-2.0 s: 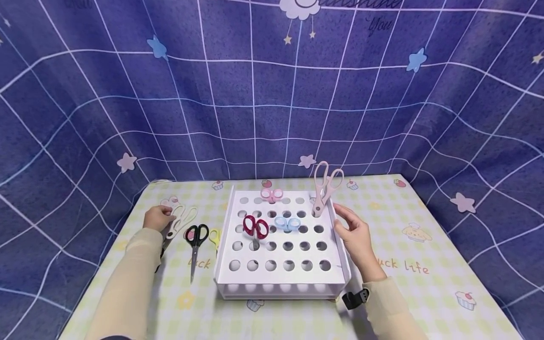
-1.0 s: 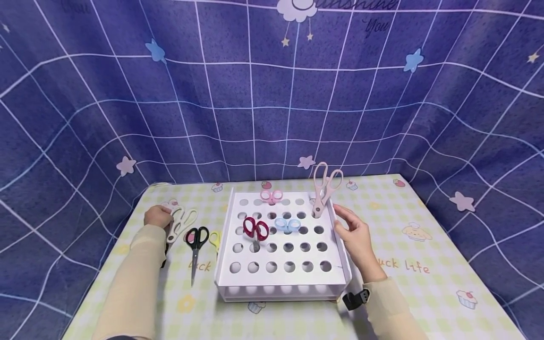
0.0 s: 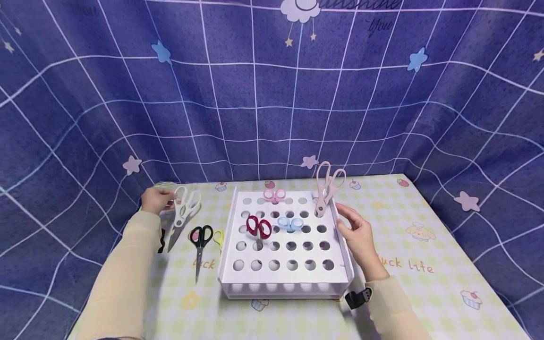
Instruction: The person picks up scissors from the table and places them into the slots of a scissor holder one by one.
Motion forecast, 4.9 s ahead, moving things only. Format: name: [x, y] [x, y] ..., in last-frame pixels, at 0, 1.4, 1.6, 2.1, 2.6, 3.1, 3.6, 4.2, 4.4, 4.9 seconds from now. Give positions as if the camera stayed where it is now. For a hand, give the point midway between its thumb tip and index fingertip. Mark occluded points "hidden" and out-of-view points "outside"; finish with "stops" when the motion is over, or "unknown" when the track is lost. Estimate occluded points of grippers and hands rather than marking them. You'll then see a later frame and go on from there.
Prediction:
white-handled scissors: [181, 214] [200, 169] [205, 166] [209, 158] [215, 154] [222, 158] [240, 167] [251, 178] [252, 181] [254, 190]
left hand: [169, 195] [176, 153] [180, 149] [182, 141] [186, 137] [193, 142] [211, 149] [223, 159] [225, 163] [230, 174]

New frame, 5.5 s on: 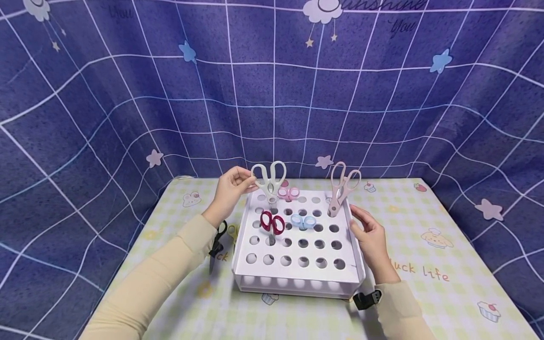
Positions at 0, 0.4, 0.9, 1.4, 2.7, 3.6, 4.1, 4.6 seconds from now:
left hand: [248, 178] [249, 181] [250, 184] [251, 188] [253, 190] [242, 189] [233, 191] [222, 191]

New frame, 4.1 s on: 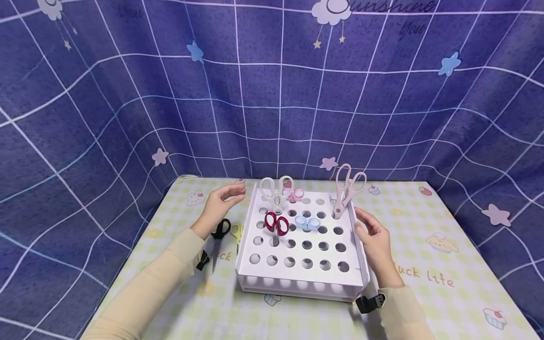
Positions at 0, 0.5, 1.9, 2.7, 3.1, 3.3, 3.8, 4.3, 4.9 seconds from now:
left hand: [237, 191] [226, 191] [209, 207] [209, 214] [209, 221] stops

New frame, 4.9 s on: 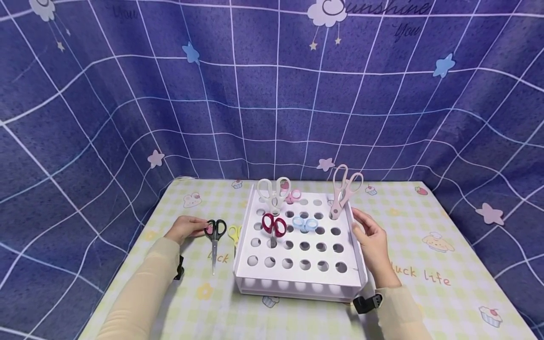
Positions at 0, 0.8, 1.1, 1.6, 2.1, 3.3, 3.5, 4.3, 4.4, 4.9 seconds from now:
black-handled scissors: [214, 243] [213, 231] [215, 227] [224, 214] [233, 206] [233, 182] [235, 184] [242, 195] [243, 200] [256, 212]
left hand: [202, 224] [199, 211] [200, 206] [206, 194] [215, 184] [210, 162] [211, 162] [220, 172] [222, 175] [234, 188]

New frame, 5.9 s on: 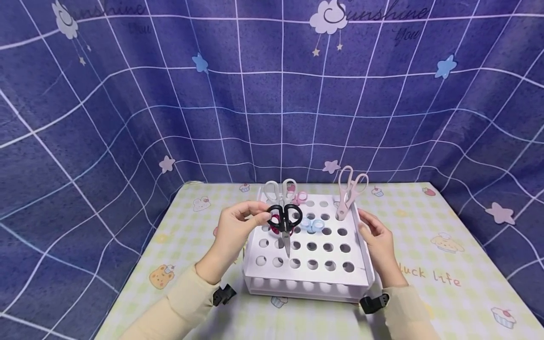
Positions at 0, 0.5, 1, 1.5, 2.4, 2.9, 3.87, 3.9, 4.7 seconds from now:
black-handled scissors: [286, 234] [291, 241] [292, 249] [295, 257] [297, 263] stops
left hand: [263, 211] [269, 220] [272, 229] [276, 241] [281, 250] stops

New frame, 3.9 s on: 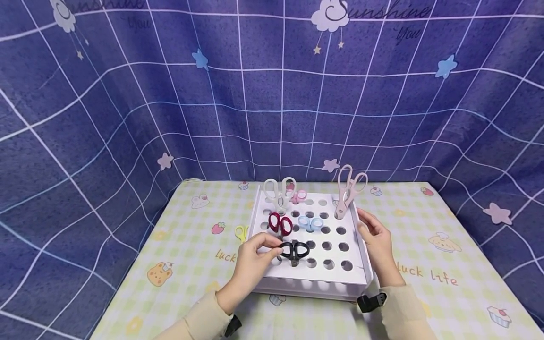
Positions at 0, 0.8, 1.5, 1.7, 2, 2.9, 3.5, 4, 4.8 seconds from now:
left hand: [277, 247] [278, 245] [276, 244] [271, 239] [263, 231] [240, 220] [236, 219] stops

